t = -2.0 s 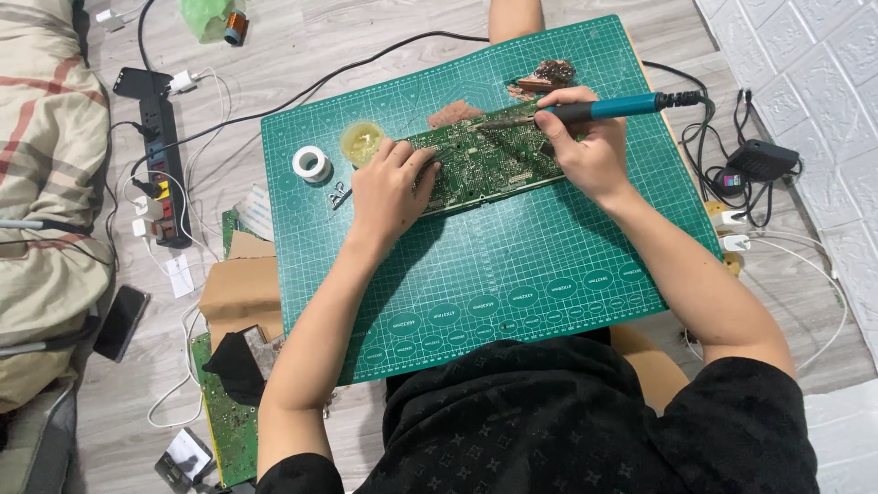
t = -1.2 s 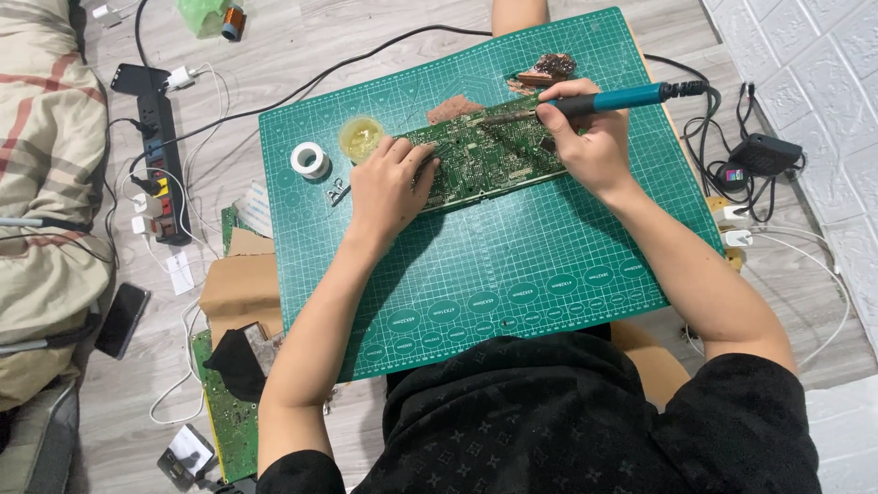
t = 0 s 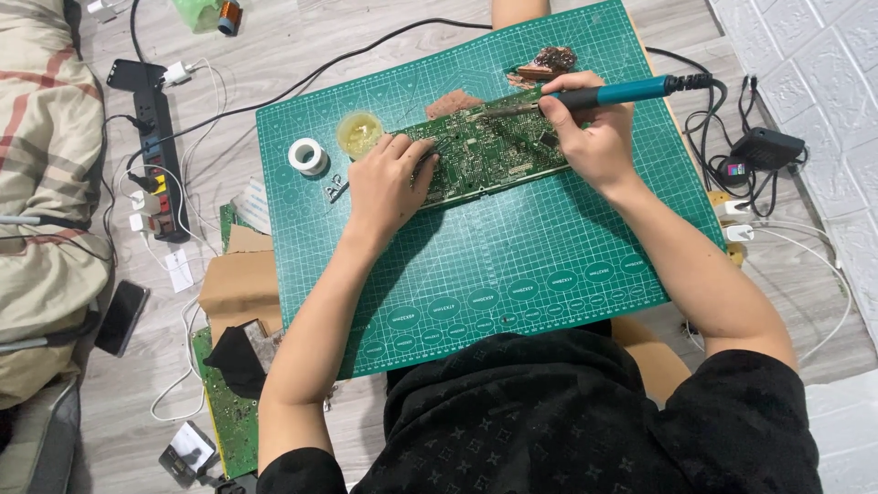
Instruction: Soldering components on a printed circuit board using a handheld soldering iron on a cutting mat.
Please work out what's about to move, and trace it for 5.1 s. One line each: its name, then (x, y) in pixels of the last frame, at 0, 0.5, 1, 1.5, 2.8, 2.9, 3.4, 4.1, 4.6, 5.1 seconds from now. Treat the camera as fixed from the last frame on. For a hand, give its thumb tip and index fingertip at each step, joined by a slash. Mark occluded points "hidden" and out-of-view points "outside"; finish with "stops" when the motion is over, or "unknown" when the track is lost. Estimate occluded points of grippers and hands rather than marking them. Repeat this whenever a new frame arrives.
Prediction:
teal-handled soldering iron: (595, 96) (595, 96) (598, 97) (598, 96) (599, 98) (599, 98) (605, 100) (581, 119) stops
right hand: (541, 104)/(545, 93) (542, 103)/(548, 93) (543, 104)/(548, 91) (544, 103)/(548, 94) (544, 103)/(550, 93) (544, 105)/(549, 94) (548, 103)/(554, 92) (526, 129)/(529, 110) stops

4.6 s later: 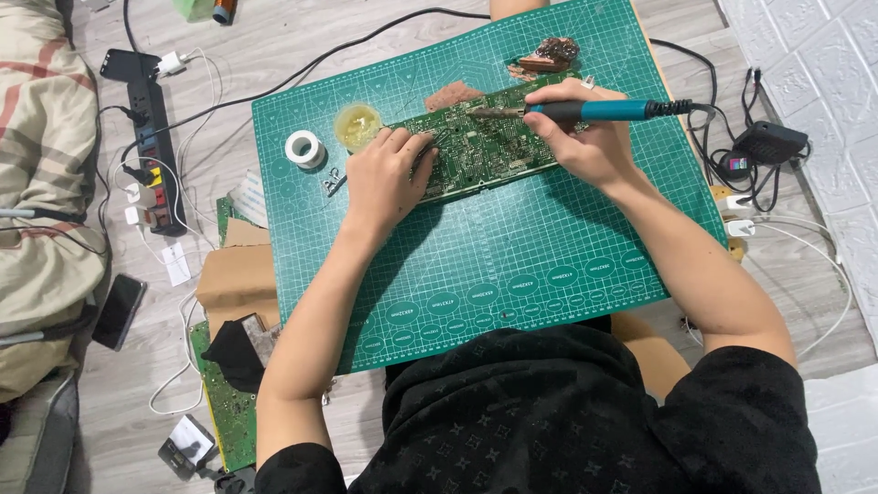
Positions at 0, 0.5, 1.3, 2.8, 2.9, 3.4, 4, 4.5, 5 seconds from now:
teal-handled soldering iron: (580, 111) (582, 107) (585, 104) (591, 99) (594, 98) (598, 95) stops
right hand: (525, 122)/(527, 103) (527, 119)/(530, 99) (530, 115)/(534, 96) (536, 107)/(539, 93) (538, 107)/(540, 91) (542, 103)/(545, 89) stops

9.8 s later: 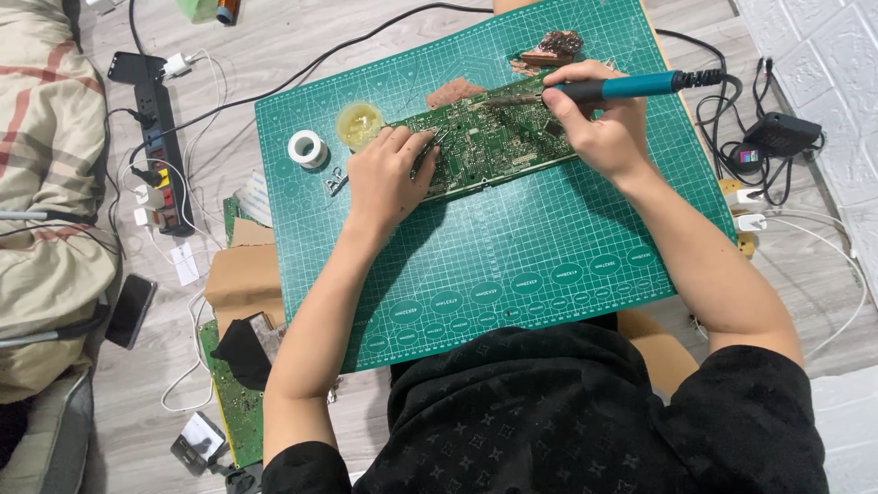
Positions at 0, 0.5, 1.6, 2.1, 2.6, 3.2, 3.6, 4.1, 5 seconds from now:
right hand: (546, 96)/(547, 85) (546, 97)/(547, 85) (546, 98)/(547, 86) (544, 99)/(545, 88) (539, 103)/(541, 91) (538, 104)/(539, 92) (537, 104)/(538, 91) stops

